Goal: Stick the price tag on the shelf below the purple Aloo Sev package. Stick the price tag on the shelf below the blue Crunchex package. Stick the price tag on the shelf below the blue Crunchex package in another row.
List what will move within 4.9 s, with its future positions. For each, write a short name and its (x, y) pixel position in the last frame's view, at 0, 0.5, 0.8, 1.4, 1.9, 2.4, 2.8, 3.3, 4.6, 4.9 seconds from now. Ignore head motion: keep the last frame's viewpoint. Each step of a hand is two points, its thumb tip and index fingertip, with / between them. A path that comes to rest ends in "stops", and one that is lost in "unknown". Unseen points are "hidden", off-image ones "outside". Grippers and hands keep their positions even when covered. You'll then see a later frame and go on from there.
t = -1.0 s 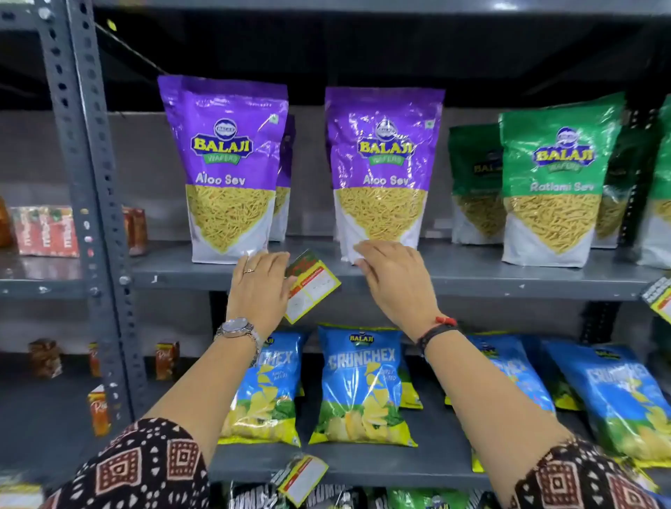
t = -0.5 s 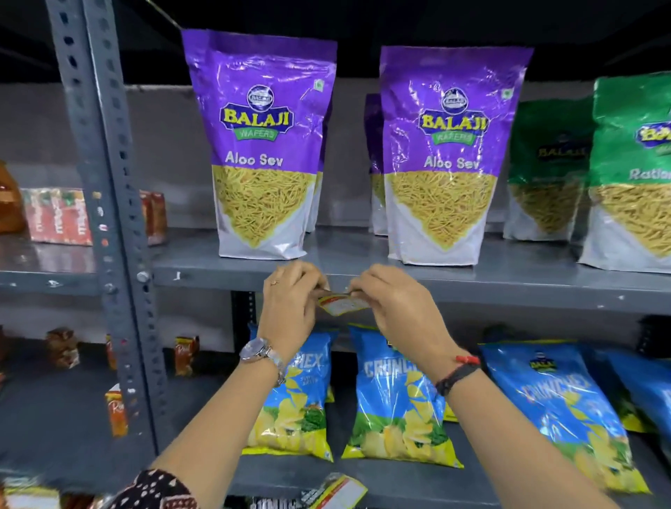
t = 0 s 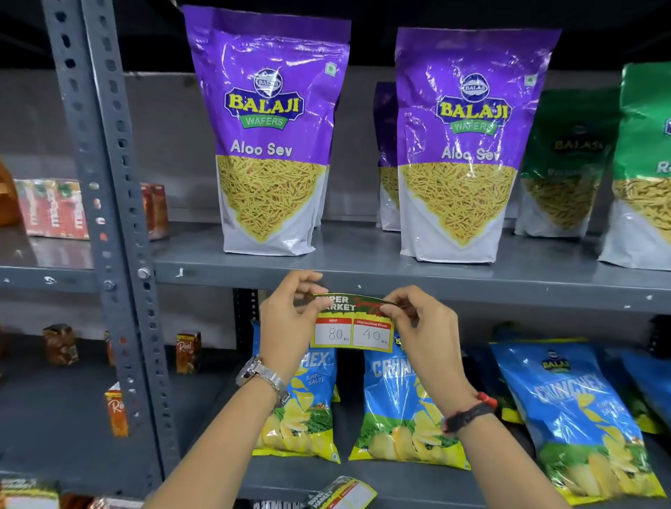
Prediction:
yellow and green price tag: (352, 322) (360, 318) (361, 304) (361, 300) (390, 267) (390, 267) (390, 267) (390, 267) hidden hidden
yellow and green price tag: (344, 495) (344, 495) (344, 495) (344, 495) (327, 505) outside outside outside hidden hidden
left hand: (326, 297)/(324, 279) (322, 291)/(318, 275) (325, 276)/(316, 261) (304, 283)/(288, 268) outside/(302, 494) outside/(308, 502) outside (302, 501)/(304, 502) outside/(653, 504) outside
right hand: (387, 305)/(383, 305) (393, 292)/(387, 295) (394, 277)/(391, 280) (400, 288)/(411, 280) outside/(337, 500) outside/(363, 505) outside (364, 499)/(364, 496) outside outside

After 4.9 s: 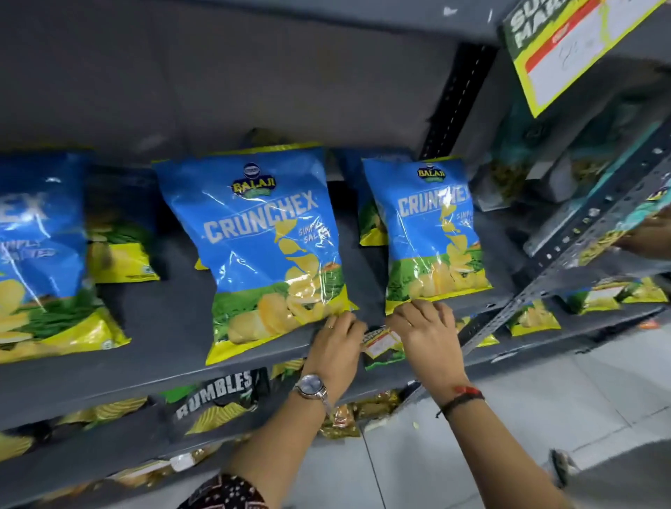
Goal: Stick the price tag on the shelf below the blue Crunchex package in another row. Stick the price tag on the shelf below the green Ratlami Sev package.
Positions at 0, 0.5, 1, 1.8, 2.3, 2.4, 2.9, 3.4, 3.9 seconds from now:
yellow and green price tag: (381, 342) (399, 356) (397, 344) (414, 344) (497, 379) (497, 379) (497, 379) hidden hidden
yellow and green price tag: (579, 37) (579, 37) (579, 37) (579, 37) (579, 37) (579, 37) (587, 12) (600, 88) (544, 99)
left hand: (347, 354)/(355, 336) (355, 363)/(370, 352) (350, 351)/(362, 347) (350, 335)/(360, 336) (371, 299)/(368, 302) (403, 248)/(383, 248) (526, 23)/outside (513, 32)/(569, 4) (489, 37)/outside
right hand: (404, 333)/(396, 332) (423, 358)/(403, 343) (415, 340)/(407, 341) (414, 323)/(408, 324) (451, 280)/(444, 280) (497, 226)/(493, 225) outside outside (610, 46)/(642, 46)

